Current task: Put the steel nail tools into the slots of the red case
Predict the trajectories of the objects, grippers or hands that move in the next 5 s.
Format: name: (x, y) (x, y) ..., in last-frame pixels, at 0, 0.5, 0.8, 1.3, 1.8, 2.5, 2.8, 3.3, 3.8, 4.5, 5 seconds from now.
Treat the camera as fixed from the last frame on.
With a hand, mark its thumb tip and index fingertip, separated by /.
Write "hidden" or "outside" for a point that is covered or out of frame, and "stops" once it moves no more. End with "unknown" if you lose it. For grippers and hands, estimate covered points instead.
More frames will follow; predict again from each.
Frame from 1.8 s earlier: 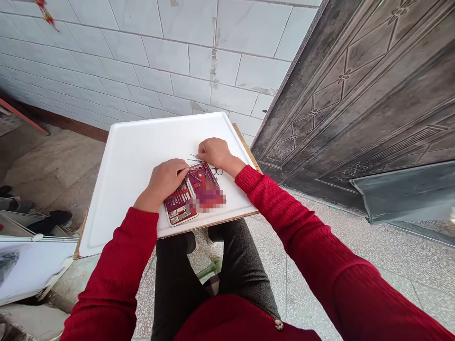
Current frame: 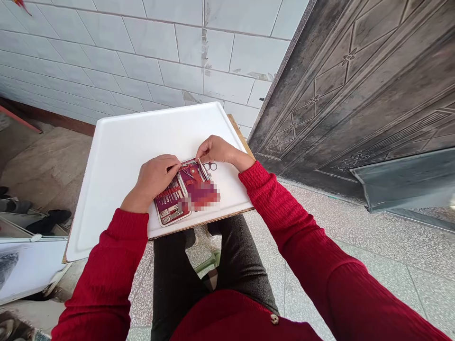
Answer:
steel nail clipper: (211, 153) (211, 153) (211, 153) (211, 153) (211, 153) (211, 153) (211, 151) (207, 145) (206, 147) (183, 162) (173, 165)
left hand: (178, 164)/(181, 169) (178, 164)/(181, 170) (178, 165)/(181, 170) (177, 165)/(181, 170) (177, 164)/(180, 169) (176, 164)/(179, 169) (175, 164)/(178, 171) (174, 164)/(178, 171) (175, 164)/(179, 170) (176, 154)/(179, 154) (177, 156)/(177, 158)
right hand: (199, 165)/(198, 163) (195, 151)/(198, 152) (194, 164)/(196, 165) (196, 165)/(200, 164) (203, 137)/(207, 143) (212, 143)/(216, 148) (212, 150)/(217, 153) (212, 147)/(213, 149) (212, 149)/(214, 152) (177, 156)/(185, 162) (179, 167)/(184, 170)

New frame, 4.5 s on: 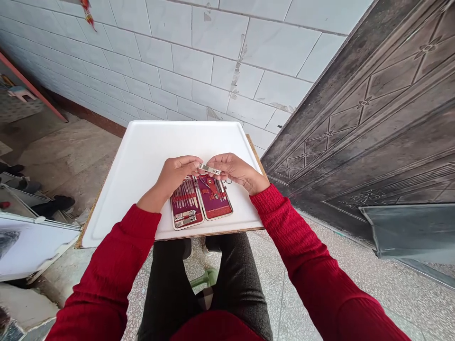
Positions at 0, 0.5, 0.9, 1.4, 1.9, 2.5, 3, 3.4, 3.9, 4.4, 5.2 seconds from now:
small steel scissors: (227, 180) (227, 180) (227, 180) (227, 180) (227, 180) (227, 180) (227, 180) (227, 175) (227, 175) (225, 204) (222, 214)
steel nail clipper: (210, 170) (199, 171) (202, 175) (208, 196) (205, 192) (201, 187) (204, 190) stops
left hand: (203, 161)/(202, 162) (203, 163)/(200, 165) (205, 169)/(203, 169) (197, 165)/(199, 168) stops
right hand: (203, 164)/(208, 170) (201, 173)/(205, 177) (209, 176)/(209, 179) (214, 200)/(215, 199) (208, 196)/(211, 196) (202, 192)/(204, 190) (235, 180)/(234, 183) (233, 177)/(233, 177) (233, 179)/(233, 181) (230, 207)/(233, 205) (231, 216)/(232, 217)

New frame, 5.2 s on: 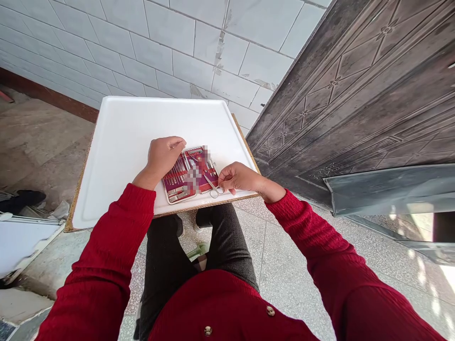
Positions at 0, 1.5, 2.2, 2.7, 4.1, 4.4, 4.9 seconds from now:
small steel scissors: (213, 188) (204, 182) stops
left hand: (184, 144)/(186, 149) (178, 141)/(180, 146) (158, 189)/(161, 185) (174, 201)/(167, 182) (171, 196)/(171, 193) stops
right hand: (221, 189)/(222, 189) (215, 169)/(217, 172) (210, 148)/(209, 151) stops

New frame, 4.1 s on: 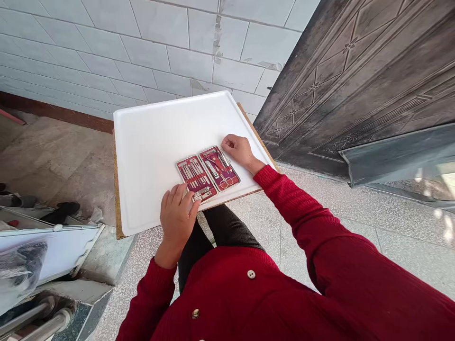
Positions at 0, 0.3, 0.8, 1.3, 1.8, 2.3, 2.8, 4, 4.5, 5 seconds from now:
pair of steel nail clippers: (201, 194) (201, 194) (201, 194) (201, 194) (201, 194) (201, 194) (201, 194) (201, 194) (201, 197) (211, 193)
left hand: (196, 198)/(195, 195) (199, 199)/(195, 195) (197, 197)/(195, 195) (180, 160)/(181, 163) (181, 158)/(184, 162) (185, 158)/(188, 163) (185, 159)/(188, 162) (184, 160)/(188, 163) (198, 200)/(188, 184) (199, 203)/(190, 185)
right hand: (224, 146)/(224, 148) (223, 145)/(224, 148) (223, 144)/(223, 148) (221, 146)/(221, 149) (214, 149)/(214, 149) (210, 153)/(212, 155) (211, 152)/(213, 154) (209, 198)/(202, 190) (206, 199)/(206, 193) (217, 192)/(220, 188)

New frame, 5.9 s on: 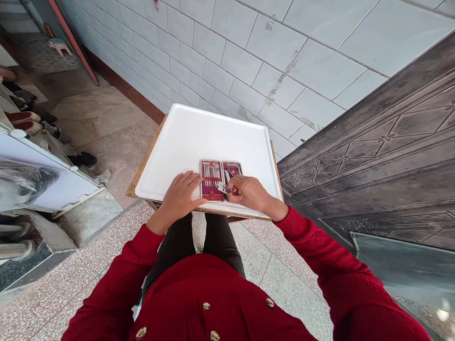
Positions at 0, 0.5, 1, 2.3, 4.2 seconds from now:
pair of steel nail clippers: (224, 189) (192, 147) stops
right hand: (229, 192)/(229, 190) (197, 151)/(199, 148) (214, 166)/(209, 168) (206, 167)/(215, 169) unknown

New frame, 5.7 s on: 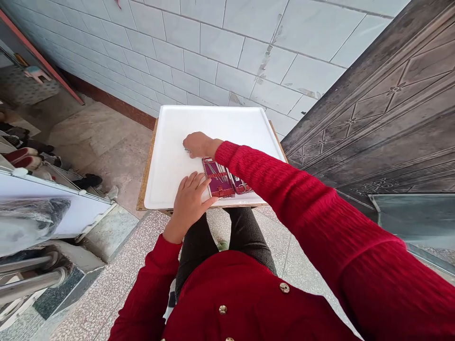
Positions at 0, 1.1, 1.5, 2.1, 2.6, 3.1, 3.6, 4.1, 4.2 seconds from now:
slim steel pick: hidden (215, 169) (211, 163) (198, 152) stops

